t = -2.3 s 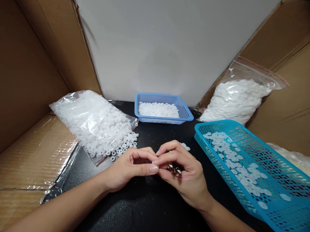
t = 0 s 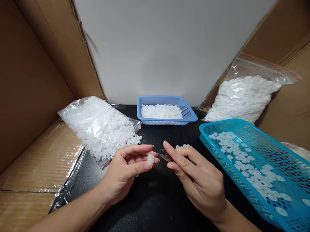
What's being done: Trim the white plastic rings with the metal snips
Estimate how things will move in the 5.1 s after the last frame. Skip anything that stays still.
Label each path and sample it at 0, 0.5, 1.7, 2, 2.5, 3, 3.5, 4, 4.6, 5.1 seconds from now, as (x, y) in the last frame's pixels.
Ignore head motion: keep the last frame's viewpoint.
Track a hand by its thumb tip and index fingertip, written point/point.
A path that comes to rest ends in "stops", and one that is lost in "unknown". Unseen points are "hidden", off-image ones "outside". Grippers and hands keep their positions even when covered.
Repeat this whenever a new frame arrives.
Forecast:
metal snips: (167, 157) (158, 161) (164, 157) (172, 146) (190, 178) (175, 164) (176, 171) (158, 162) (155, 164) (158, 166)
stack of white plastic rings: (151, 159) (148, 160) (151, 162) (151, 164) (148, 160) (155, 165) (155, 172) (147, 159) (146, 160) (148, 163)
left hand: (156, 164)/(151, 148) (154, 163)/(148, 153) (156, 166)/(150, 148) (155, 165)/(151, 145) (153, 162)/(147, 145) (156, 167)/(153, 151) (161, 174)/(159, 143) (152, 162)/(144, 137) (153, 165)/(144, 148) (155, 168)/(147, 146)
right hand: (169, 161)/(167, 140) (164, 163)/(153, 147) (170, 158)/(156, 144) (175, 151)/(163, 135) (167, 159)/(176, 179) (153, 166)/(158, 166) (155, 174)/(151, 167) (166, 165)/(154, 148) (166, 166)/(152, 152) (168, 169)/(152, 156)

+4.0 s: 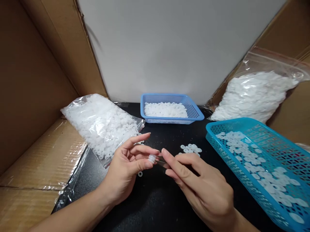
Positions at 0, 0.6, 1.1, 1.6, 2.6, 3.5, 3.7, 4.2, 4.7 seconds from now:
metal snips: (164, 162) (161, 165) (164, 167) (165, 168) (174, 159) (172, 158) (172, 158) (178, 158) (186, 156)
stack of white plastic rings: (152, 159) (152, 160) (154, 163) (155, 163) (163, 170) (162, 170) (161, 172) (158, 169) (159, 168)
left hand: (158, 163)/(149, 136) (159, 166)/(149, 147) (161, 169)/(152, 145) (162, 170)/(155, 143) (164, 173)/(160, 142) (163, 175)/(158, 141) (163, 174)/(159, 140) (162, 172)/(153, 132) (163, 174)/(154, 135)
right hand: (172, 165)/(161, 147) (173, 167)/(158, 152) (174, 170)/(158, 156) (176, 170)/(157, 155) (162, 167)/(159, 167) (161, 159)/(162, 170) (161, 164)/(161, 169) (158, 167)/(161, 176) (167, 156)/(168, 163)

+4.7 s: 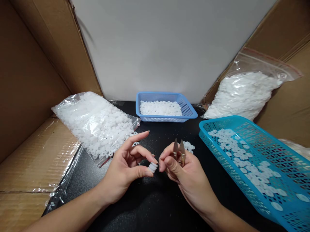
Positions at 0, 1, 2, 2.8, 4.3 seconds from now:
metal snips: (179, 154) (183, 143) (169, 154) (178, 171) (174, 154)
left hand: (157, 173)/(148, 134) (152, 164)/(150, 143) (156, 166)/(149, 139) (155, 162)/(145, 136) (154, 166)/(147, 135)
right hand: (161, 155)/(162, 161) (177, 145)/(174, 148) (150, 167)/(157, 167) (155, 164)/(153, 174) (151, 165)/(162, 162)

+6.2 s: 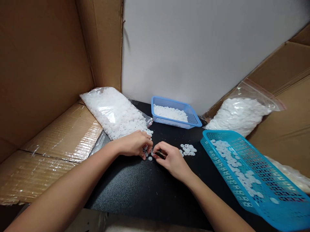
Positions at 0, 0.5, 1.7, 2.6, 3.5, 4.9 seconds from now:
metal snips: (160, 154) (158, 150) (186, 152) (185, 153) (184, 154) (177, 140)
taller stack of white plastic rings: hidden hidden (168, 148) (169, 150) (171, 154) (168, 137)
left hand: (145, 159)/(148, 155) (154, 133)/(151, 129) (173, 146)/(172, 135) (174, 146)/(175, 132) (175, 141)/(175, 135) (171, 137)/(164, 135)
right hand: (155, 154)/(155, 155) (151, 151)/(150, 153) (165, 152)/(168, 146) (165, 155)/(168, 146) (166, 162)/(167, 152) (178, 148)/(183, 127)

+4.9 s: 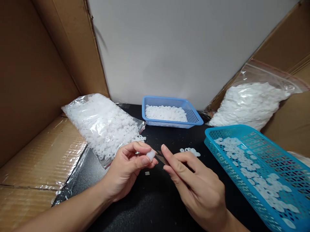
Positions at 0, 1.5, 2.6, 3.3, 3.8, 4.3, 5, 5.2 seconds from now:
metal snips: (163, 159) (161, 164) (173, 167) (172, 170) (170, 179) (167, 160) (160, 161) (160, 162)
taller stack of white plastic rings: (151, 156) (152, 161) (158, 165) (160, 171) (157, 164) (154, 156) stops
left hand: (154, 156)/(147, 152) (158, 163)/(151, 160) (159, 174)/(156, 139) (164, 172)/(162, 142) (163, 185)/(167, 155) (157, 158)/(153, 153) (156, 160)/(147, 155) (156, 161)/(146, 156)
right hand: (169, 166)/(166, 144) (169, 167)/(156, 148) (154, 175)/(165, 164) (156, 174)/(158, 174) (156, 185)/(153, 181) (169, 164)/(164, 143) (167, 167)/(157, 151) (166, 169)/(156, 150)

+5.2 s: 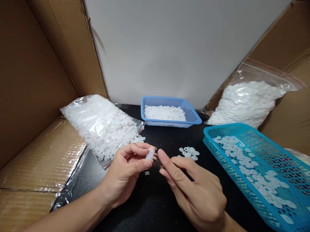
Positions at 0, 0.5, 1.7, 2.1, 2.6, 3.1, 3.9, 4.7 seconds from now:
metal snips: (159, 161) (159, 163) (160, 165) (160, 164) (161, 166) (170, 169) (179, 159) (165, 169)
taller stack of white plastic rings: (151, 155) (151, 156) (153, 160) (153, 160) (152, 161) (153, 167) (155, 166) (155, 165)
left hand: (155, 160)/(145, 156) (156, 162)/(143, 159) (159, 165)/(150, 163) (159, 166)/(152, 161) (159, 168)/(153, 158) (159, 175)/(156, 153) (157, 175)/(158, 144) (163, 175)/(157, 141)
right hand: (165, 168)/(155, 150) (167, 166)/(159, 147) (171, 169)/(162, 153) (172, 169)/(160, 154) (175, 173)/(158, 157) (177, 177)/(156, 161) (180, 161)/(170, 140) (173, 170)/(156, 160)

